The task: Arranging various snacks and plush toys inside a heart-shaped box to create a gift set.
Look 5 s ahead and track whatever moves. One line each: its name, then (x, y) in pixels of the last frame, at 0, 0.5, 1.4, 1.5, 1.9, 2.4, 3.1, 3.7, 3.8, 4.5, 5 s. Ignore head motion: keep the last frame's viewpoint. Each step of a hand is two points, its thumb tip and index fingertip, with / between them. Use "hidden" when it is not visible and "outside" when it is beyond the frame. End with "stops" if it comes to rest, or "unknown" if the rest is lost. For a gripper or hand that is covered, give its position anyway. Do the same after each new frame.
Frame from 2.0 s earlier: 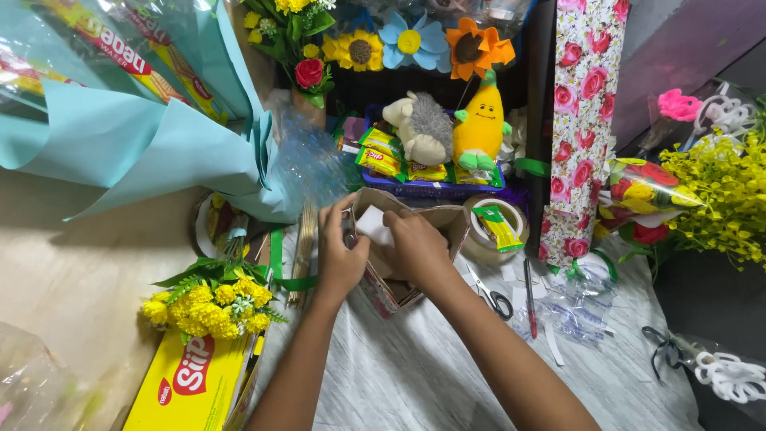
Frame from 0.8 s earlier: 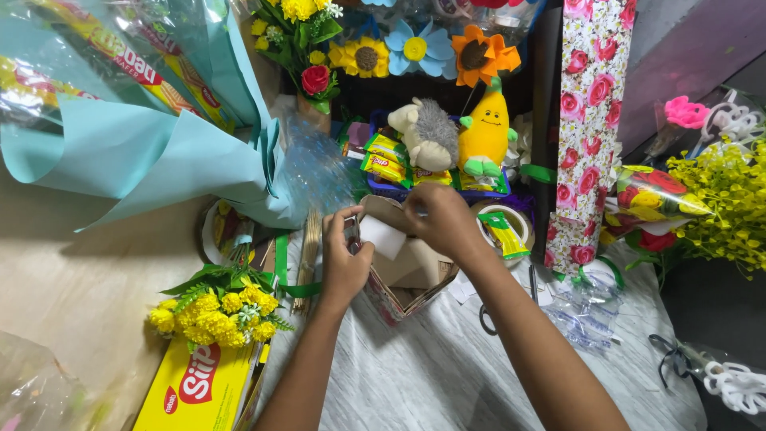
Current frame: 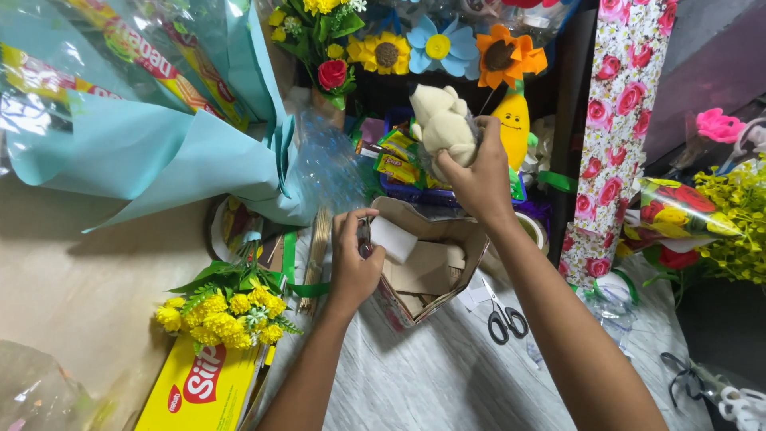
grey and cream hedgehog plush: (444, 129) (416, 202) (405, 214) (407, 213) (406, 212) (411, 211) (428, 223) (456, 247) stops
clear plastic bag with blue dots: (327, 165) (327, 165) (327, 165) (327, 165) (327, 165) (327, 165) (327, 165) (322, 143) (322, 137) (345, 155) (348, 162)
left hand: (375, 253)/(378, 216) (370, 231)/(380, 207) (405, 238)/(380, 201) (406, 239)/(382, 204) (407, 236)/(380, 202) (410, 239)/(383, 200) (354, 222)/(348, 198) (347, 220)/(353, 208) (350, 221)/(353, 210) (350, 219)/(368, 212) (352, 224)/(364, 238)
right hand: (437, 157)/(468, 123) (405, 238)/(428, 193) (437, 224)/(447, 198) (490, 180)/(505, 168) (499, 146)/(533, 137) (408, 235)/(411, 157) (407, 246)/(422, 187) (333, 193)/(303, 152) (337, 190)/(303, 150) (355, 142)/(359, 126) (343, 148)/(366, 122)

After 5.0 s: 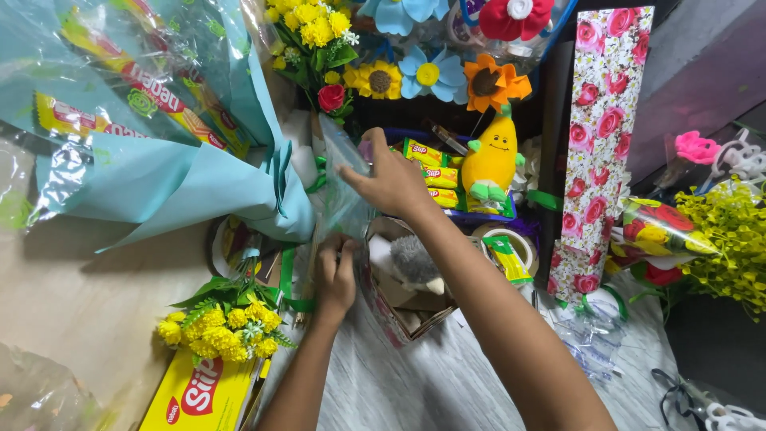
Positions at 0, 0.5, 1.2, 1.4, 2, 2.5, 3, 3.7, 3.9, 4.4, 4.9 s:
white foam block: (304, 164) (304, 164) (304, 164) (304, 164) (304, 164) hidden hidden (324, 120) (324, 116) (334, 124) (341, 126)
clear plastic bag with blue dots: (343, 180) (341, 182) (433, 181) (436, 187) (424, 190) (421, 184) (406, 174) (341, 192) (334, 201) (331, 193) (327, 184)
left hand: (347, 239)/(358, 252) (325, 246)/(345, 267) (334, 230)/(347, 236) (337, 187)/(344, 184) (335, 177)/(322, 157) (329, 163)/(330, 157) (350, 145)/(349, 121) (319, 114)/(315, 104) (328, 115)/(323, 105) (340, 125)/(333, 108) (348, 129)/(341, 109)
right hand: (338, 168)/(360, 143) (353, 183)/(342, 154) (481, 204)/(482, 169) (478, 209)/(470, 191) (456, 214)/(448, 204) (455, 214)/(448, 202) (441, 195)/(432, 185) (360, 185)/(346, 176) (355, 188)/(340, 177) (304, 226)/(307, 182) (328, 229)/(340, 166)

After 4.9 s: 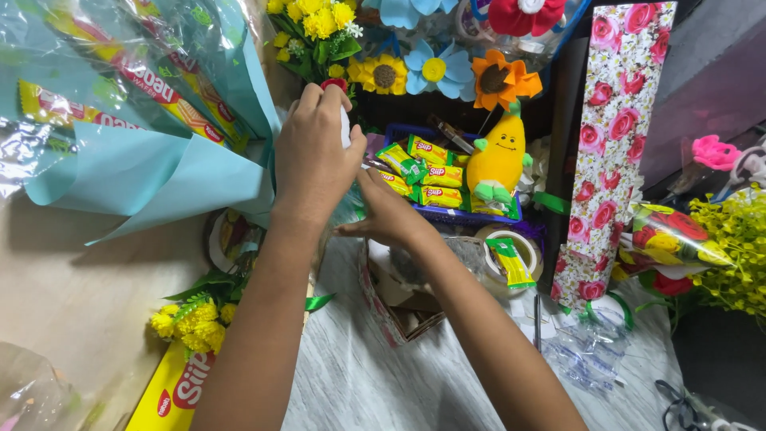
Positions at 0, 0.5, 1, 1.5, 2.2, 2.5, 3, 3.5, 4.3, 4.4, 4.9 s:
grey and cream hedgehog plush: (419, 263) (419, 263) (446, 271) (444, 272) (384, 229) (382, 229) (382, 228) (385, 230) (381, 228) (381, 226) (421, 233)
white foam block: (345, 126) (427, 181) (527, 256) (508, 284) (456, 260) (432, 274) (434, 268) (427, 268) (445, 272) stops
left hand: (351, 129)/(345, 108) (436, 179)/(434, 152) (422, 285)/(438, 229) (428, 293)/(435, 237) (370, 241)/(367, 202) (363, 237)/(363, 201) (362, 240)/(361, 203) (366, 241)/(365, 205) (360, 238)/(362, 203) (356, 236)/(359, 202) (404, 248)/(397, 207)
right hand: (329, 230)/(344, 165) (409, 217)/(423, 150) (501, 270)/(548, 245) (488, 292)/(526, 276) (458, 280)/(462, 246) (451, 291)/(433, 255) (458, 270)/(442, 252) (435, 277)/(438, 272) (410, 283)/(402, 277) (435, 265)/(419, 260) (406, 265)/(420, 211)

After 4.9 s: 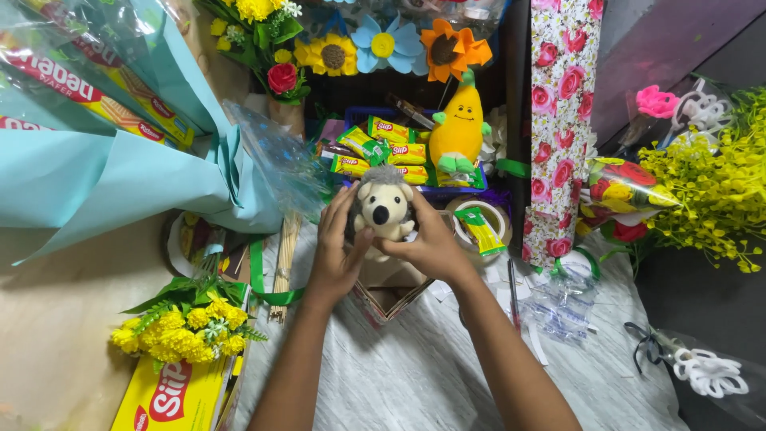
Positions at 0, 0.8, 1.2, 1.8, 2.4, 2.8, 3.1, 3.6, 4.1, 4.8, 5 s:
grey and cream hedgehog plush: (383, 208) (365, 217) stops
yellow banana plush: (457, 129) (457, 129) (457, 129) (462, 129) (437, 210) (433, 223) (434, 228) (426, 225) stops
left hand: (370, 227)/(360, 188) (371, 238)/(347, 207) (373, 241)/(351, 203) (373, 240)/(350, 203) (371, 238)/(347, 202) (372, 238)/(347, 204) (370, 235)/(347, 204) (371, 235)/(345, 202) (369, 246)/(330, 224) (412, 272)/(433, 248) (413, 272)/(434, 249)
right hand: (376, 245)/(383, 189) (399, 241)/(394, 195) (459, 133)/(478, 140) (450, 145)/(489, 137) (424, 240)/(452, 204) (428, 254)/(458, 224) (421, 254)/(455, 219) (413, 254)/(458, 203) (414, 251)/(457, 198) (478, 264)/(474, 222) (482, 263)/(468, 240)

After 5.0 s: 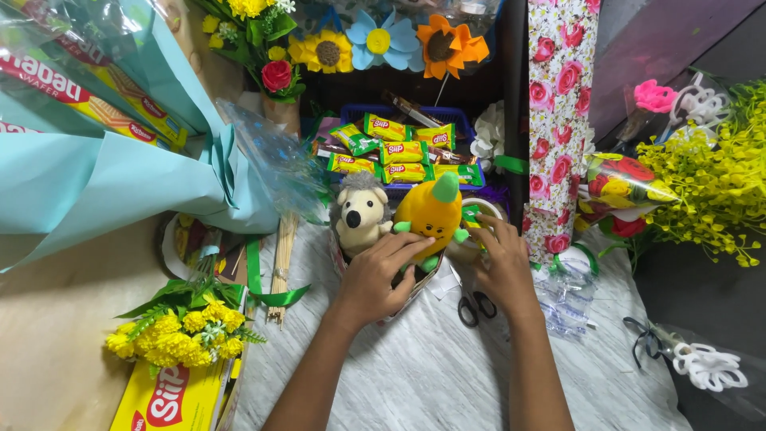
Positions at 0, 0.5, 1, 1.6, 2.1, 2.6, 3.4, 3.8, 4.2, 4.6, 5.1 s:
yellow and green Siip snack packet: (475, 223) (510, 241) (430, 251) (408, 242) (408, 251) (397, 252) (380, 259) (373, 262) stops
left hand: (413, 268)/(433, 245) (410, 267)/(433, 244) (417, 261)/(420, 238) (402, 261)/(396, 238) (406, 268)/(404, 238) (386, 259)/(384, 235) (369, 256)/(369, 242) (363, 260)/(357, 246) (363, 253)/(356, 246) (357, 235)/(330, 234) (361, 236)/(332, 202)
right hand: (481, 258)/(467, 235) (518, 244)/(561, 225) (429, 263)/(480, 226) (428, 261)/(446, 234) (410, 276)/(416, 237) (413, 272)/(418, 238) (407, 282)/(395, 251) (407, 281)/(396, 255) (407, 282)/(396, 257) (407, 282)/(397, 258) (394, 289)/(382, 256)

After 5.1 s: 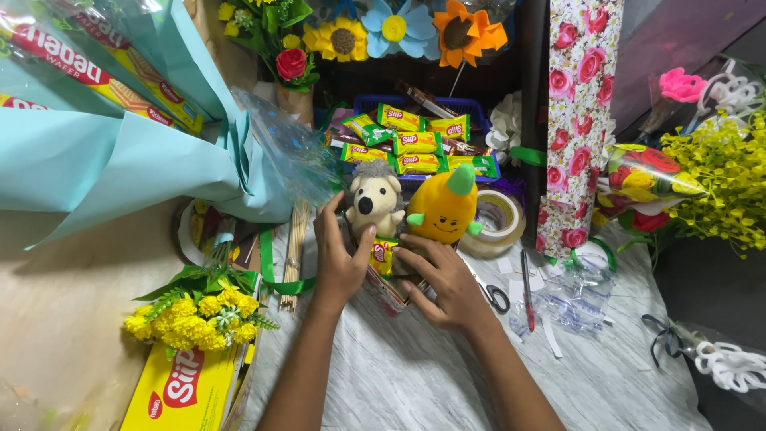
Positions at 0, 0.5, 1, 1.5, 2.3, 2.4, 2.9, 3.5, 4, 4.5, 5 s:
yellow and green Siip snack packet: (383, 255) (386, 255) (417, 250) (404, 249) (383, 259) (383, 252) stops
yellow and green Siip snack packet: (473, 165) (473, 165) (473, 165) (473, 165) (473, 165) (473, 165) (473, 165) (465, 163) (542, 148) (441, 244) (427, 246)
left hand: (372, 228)/(342, 193) (373, 233)/(343, 188) (375, 240)/(377, 226) (383, 242)/(375, 235) (365, 244)/(350, 189) (376, 253)/(351, 188) (383, 248)/(345, 189) (384, 248)/(350, 195) stops
right hand: (404, 282)/(392, 248) (406, 285)/(392, 245) (445, 279)/(439, 234) (409, 281)/(429, 228) (385, 266)/(386, 243) (385, 260)/(390, 236) (405, 261)/(411, 235) (466, 187)/(472, 152) (539, 167)/(539, 139) (429, 275)/(436, 215) (444, 264)/(434, 235)

